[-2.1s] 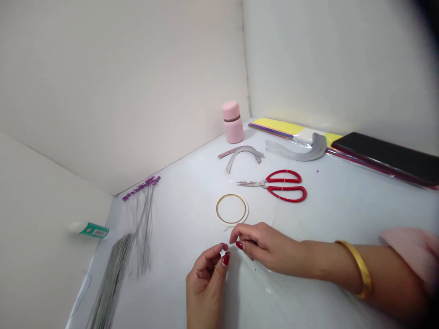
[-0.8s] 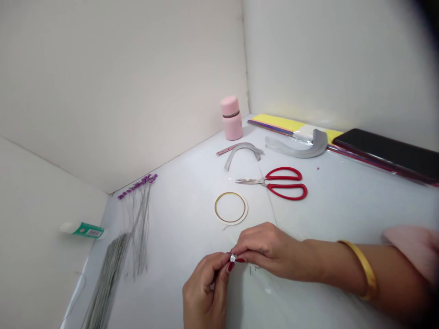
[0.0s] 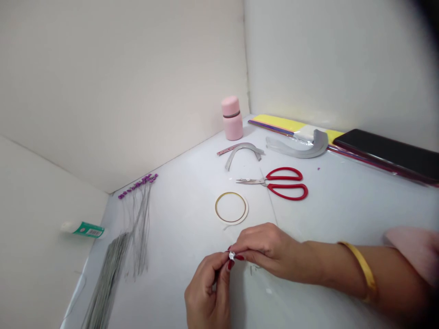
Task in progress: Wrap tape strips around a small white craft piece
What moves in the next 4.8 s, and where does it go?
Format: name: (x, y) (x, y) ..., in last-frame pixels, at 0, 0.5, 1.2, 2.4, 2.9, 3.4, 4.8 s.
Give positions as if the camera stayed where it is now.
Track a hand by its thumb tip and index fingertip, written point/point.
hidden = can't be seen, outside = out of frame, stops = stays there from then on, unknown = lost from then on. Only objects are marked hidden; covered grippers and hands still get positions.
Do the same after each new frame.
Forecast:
small white craft piece: (232, 256) (232, 256) (221, 251) stops
single thin floral wire: (274, 210) (274, 208) (269, 204) (285, 197) (280, 210) (290, 200) hidden
left hand: (227, 265)/(233, 258) (225, 262)/(233, 257) (236, 271)/(240, 257) (212, 261)/(217, 268) (229, 272)/(240, 258) (243, 277)/(253, 271) unknown
right hand: (241, 255)/(230, 259) (239, 254)/(230, 257) (249, 262)/(251, 269) (250, 241)/(250, 249) (252, 258)/(253, 263) (261, 255)/(259, 268) (284, 262)/(276, 267)

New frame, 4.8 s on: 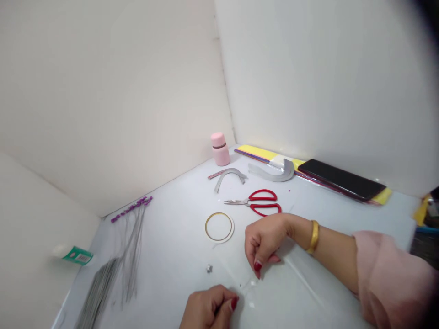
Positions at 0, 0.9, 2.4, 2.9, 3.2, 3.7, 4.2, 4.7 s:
small white craft piece: (209, 269) (209, 269) (224, 272) (221, 272) (214, 266) (211, 266) (210, 267) (218, 270)
thin white tape roll: (219, 227) (219, 227) (219, 227) (219, 227) (219, 226) (219, 226) (219, 236) (221, 244)
right hand: (260, 270)/(256, 277) (269, 256)/(268, 257) (227, 274)/(221, 279) (225, 271)/(224, 283) (224, 242)/(218, 238) (225, 239)/(216, 235) (225, 248)/(220, 253) (224, 262)/(225, 264)

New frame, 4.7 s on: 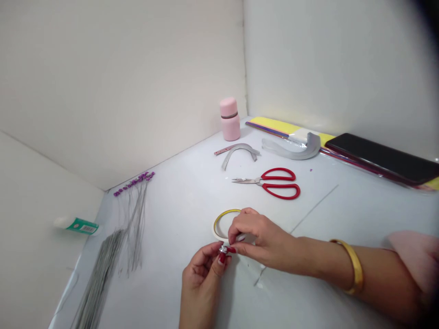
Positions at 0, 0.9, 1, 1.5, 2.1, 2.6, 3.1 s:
left hand: (226, 254)/(223, 245) (225, 255)/(224, 246) (225, 256)/(224, 246) (228, 256)/(227, 247) (229, 255)/(229, 249) (229, 255)/(230, 251) (216, 251)/(216, 248)
right hand: (233, 246)/(235, 249) (233, 248)/(236, 250) (232, 248)/(236, 250) (232, 249)/(235, 250) (232, 250)/(235, 251) (233, 248)/(234, 252) (247, 206)/(242, 202)

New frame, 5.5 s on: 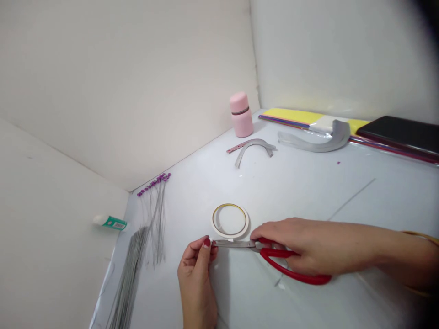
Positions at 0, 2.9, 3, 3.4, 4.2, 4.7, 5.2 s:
small white craft piece: (212, 243) (221, 242) (228, 246) (250, 256) (251, 257) (251, 255) (248, 254)
thin white tape roll: (230, 221) (238, 197) stops
red-handled scissors: (271, 250) hidden (271, 207) (273, 202) stops
left hand: (207, 240)/(206, 240) (221, 243)/(217, 236) (228, 246)/(225, 241) (253, 258)/(249, 254) (253, 258)/(249, 252) (254, 258)/(250, 250) (247, 255)/(251, 251)

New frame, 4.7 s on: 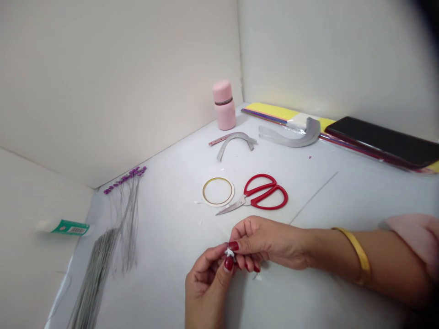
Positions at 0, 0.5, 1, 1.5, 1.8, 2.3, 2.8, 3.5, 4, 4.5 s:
left hand: (233, 256)/(230, 248) (226, 254)/(230, 249) (230, 263)/(229, 252) (226, 263)/(233, 256) (225, 261)/(223, 249) (223, 267)/(234, 252) (225, 257)/(232, 254) (223, 263)/(230, 251) stops
right hand: (230, 247)/(237, 254) (231, 251)/(234, 256) (230, 255)/(234, 256) (231, 256)/(235, 259) (229, 254)/(234, 255) (231, 259)/(238, 261) (229, 255)/(237, 262) (230, 252)/(231, 257) (230, 249)/(227, 260) (228, 249)/(227, 260)

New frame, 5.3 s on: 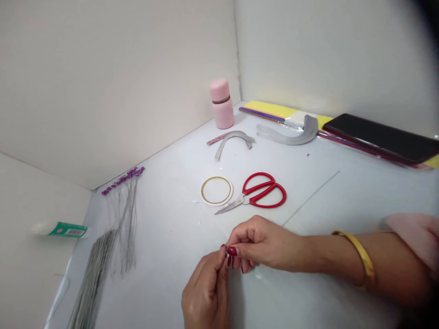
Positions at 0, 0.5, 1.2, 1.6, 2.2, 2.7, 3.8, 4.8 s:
right hand: (227, 250)/(228, 262) (228, 250)/(225, 260) (229, 251)/(228, 264) (229, 250)/(226, 263) (227, 248)/(226, 257) (227, 250)/(225, 255) (228, 246)/(229, 249) (243, 254)/(241, 267)

